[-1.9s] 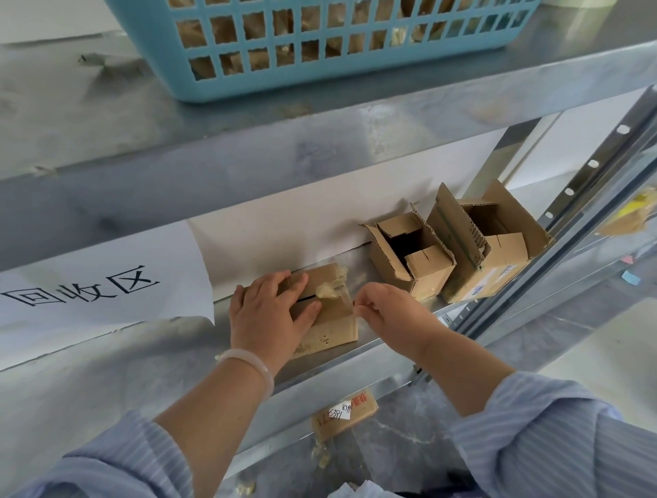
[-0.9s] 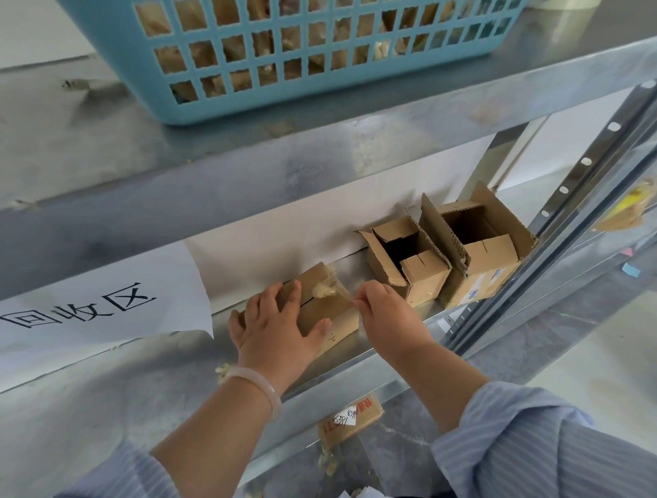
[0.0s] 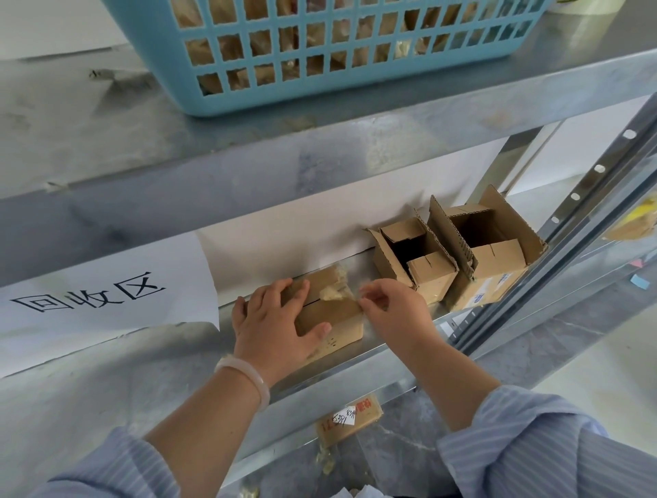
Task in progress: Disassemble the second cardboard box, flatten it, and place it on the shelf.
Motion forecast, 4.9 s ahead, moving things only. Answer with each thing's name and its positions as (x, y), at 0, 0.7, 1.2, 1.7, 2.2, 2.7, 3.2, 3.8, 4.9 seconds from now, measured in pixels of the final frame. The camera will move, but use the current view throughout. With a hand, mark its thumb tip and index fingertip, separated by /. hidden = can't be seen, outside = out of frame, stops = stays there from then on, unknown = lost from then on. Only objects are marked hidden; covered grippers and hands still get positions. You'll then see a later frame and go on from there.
crumpled strip of yellowish tape: (335, 291) (334, 296) (339, 286) (340, 290) (351, 295) (349, 304) (363, 310) hidden hidden
right hand: (361, 297)/(359, 287) (350, 305)/(345, 295) (353, 289)/(353, 293) (336, 290)/(342, 277) (363, 297)/(357, 293) (342, 299)/(350, 298) (364, 303)/(365, 303) (352, 311)/(350, 305) (351, 320)/(351, 314)

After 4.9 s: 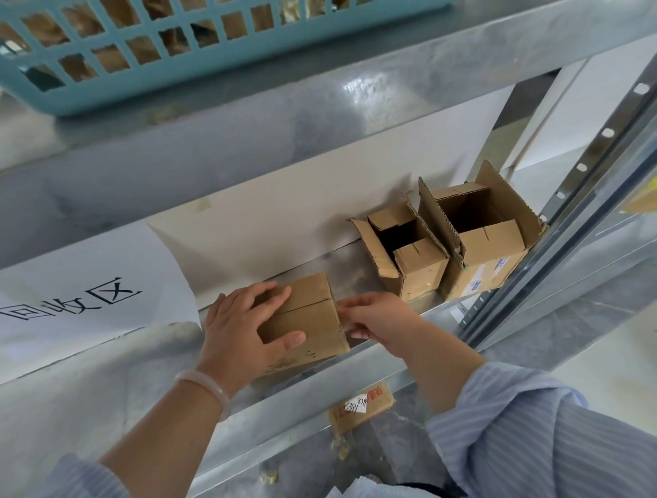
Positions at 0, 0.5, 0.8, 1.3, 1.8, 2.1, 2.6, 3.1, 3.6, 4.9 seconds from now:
cardboard box with label marked 9652: (298, 322) (296, 324) (290, 323) (285, 325) (287, 329) (284, 334) (284, 333) (285, 329) (298, 331) (278, 318)
crumpled strip of yellowish tape: hidden (350, 284) (345, 270) hidden hidden hidden hidden hidden hidden hidden
left hand: (301, 328)/(289, 285) (303, 330)/(289, 285) (281, 316)/(274, 279) (247, 323)/(233, 292) (226, 321)/(234, 314) (213, 330)/(227, 310) (274, 358)/(224, 304) (237, 339)/(221, 300) (232, 369)/(254, 339) (196, 317)/(229, 318)
right hand: (334, 316)/(337, 309) (357, 277)/(353, 271) (345, 271)/(343, 257) (333, 278)/(334, 272) (327, 277)/(325, 284) (319, 288)/(303, 298) (307, 354)/(308, 285) (321, 302)/(325, 263) (356, 296)/(348, 287) (322, 286)/(338, 275)

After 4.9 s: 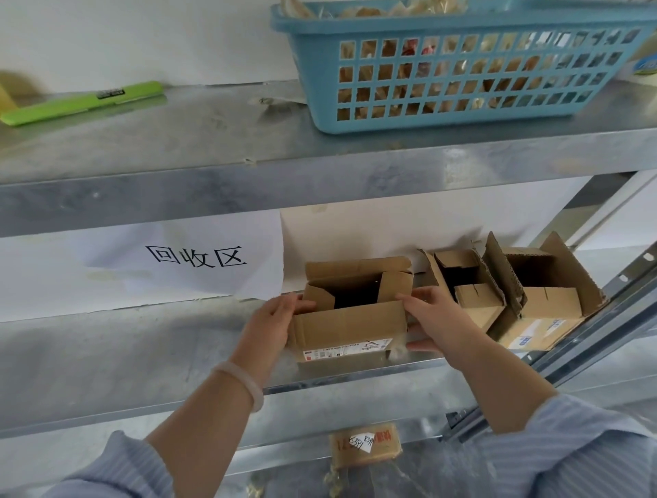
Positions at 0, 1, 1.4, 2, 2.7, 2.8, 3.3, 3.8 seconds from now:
cardboard box with label marked 9652: (352, 313) (347, 308) (349, 307) (357, 317) (337, 362) (328, 359) (320, 352) (320, 351)
crumpled ball of yellowish tape: (275, 336) (275, 336) hidden hidden (228, 342) (227, 339) (222, 322) (222, 322)
left hand: (295, 291)/(318, 301) (284, 292)/(293, 279) (280, 293)/(290, 287) (290, 329)/(276, 295) (217, 338)/(216, 308) (221, 330)/(211, 303) (314, 375)/(309, 351) (315, 363)/(303, 340)
right hand: (394, 297)/(405, 294) (411, 304)/(404, 303) (376, 335)/(387, 300) (401, 312)/(405, 303) (374, 334)/(385, 329) (367, 325)/(385, 316) (327, 356)/(331, 321) (332, 355)/(345, 318)

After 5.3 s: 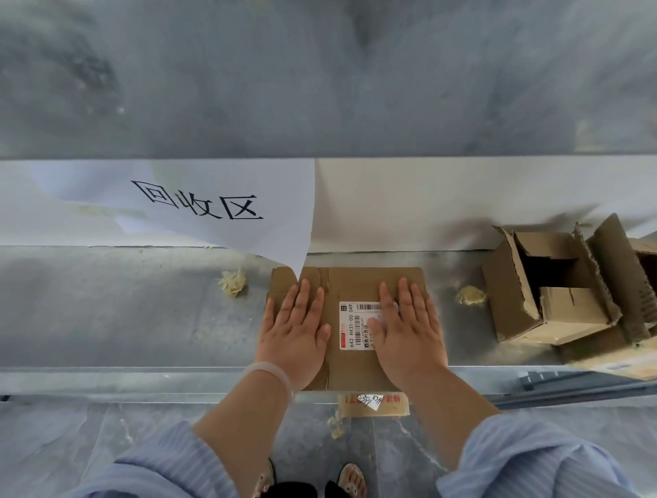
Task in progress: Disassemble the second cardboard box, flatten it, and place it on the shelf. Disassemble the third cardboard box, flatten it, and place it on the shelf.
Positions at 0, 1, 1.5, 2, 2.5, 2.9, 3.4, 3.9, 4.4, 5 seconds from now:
cardboard box with label marked 9652: (347, 327) (343, 351) (275, 387) outside outside outside outside outside outside outside
left hand: (325, 323)/(318, 283) (308, 349)/(287, 308) (235, 363)/(234, 322) outside outside outside outside outside outside outside
right hand: (372, 313)/(387, 276) (386, 345)/(421, 301) (349, 359)/(380, 299) outside outside outside outside outside outside outside

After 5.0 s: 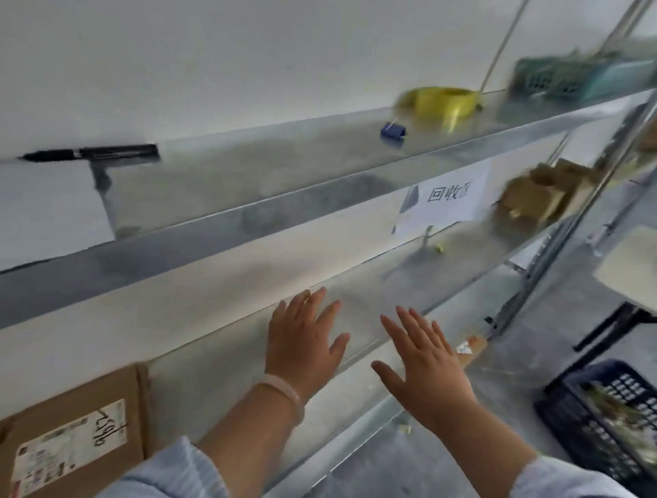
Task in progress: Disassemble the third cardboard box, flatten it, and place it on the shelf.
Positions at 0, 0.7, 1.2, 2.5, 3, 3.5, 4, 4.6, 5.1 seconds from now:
small cardboard box with white label: (530, 197) (530, 197) (530, 197) (525, 189) (509, 192) (507, 210) (500, 224) (495, 226) (494, 227)
left hand: (346, 335)/(337, 307) (628, 258)/(615, 241) (589, 216)/(584, 201) (535, 190)/(536, 181) (526, 199)/(526, 189) (499, 188)/(496, 193) (514, 201)/(507, 207) (503, 221)/(504, 219) (499, 218)/(502, 223)
right hand: (375, 357)/(383, 308) outside (633, 211)/(633, 201) (580, 173)/(574, 167) (552, 175)/(546, 176) (544, 196)/(535, 177) (535, 212)/(520, 199) (527, 204)/(509, 207) (526, 206)/(510, 207)

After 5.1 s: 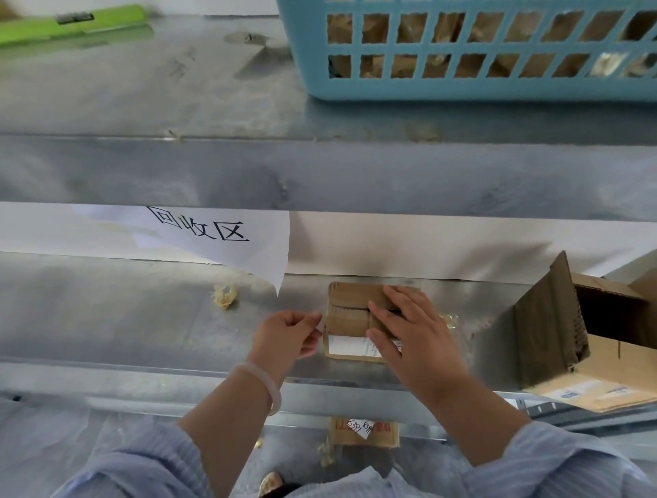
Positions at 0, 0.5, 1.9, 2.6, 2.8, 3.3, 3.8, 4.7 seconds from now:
clear tape strip: (322, 324) (326, 314) (335, 310) (329, 306) (334, 306) (354, 299) (369, 299) hidden
left hand: (317, 315)/(319, 326) (324, 307)/(333, 309) (325, 307)/(342, 306) (327, 315)/(339, 291) (337, 315)/(339, 292) (330, 311)/(343, 292) (338, 307)/(337, 296) (341, 311)/(350, 297)
right hand: (373, 328)/(372, 307) (373, 328)/(369, 307) (332, 306)/(336, 301) (334, 295)/(335, 304) (340, 296)/(339, 302) (363, 289)/(355, 299) (382, 291)/(373, 296) (356, 309)/(372, 313)

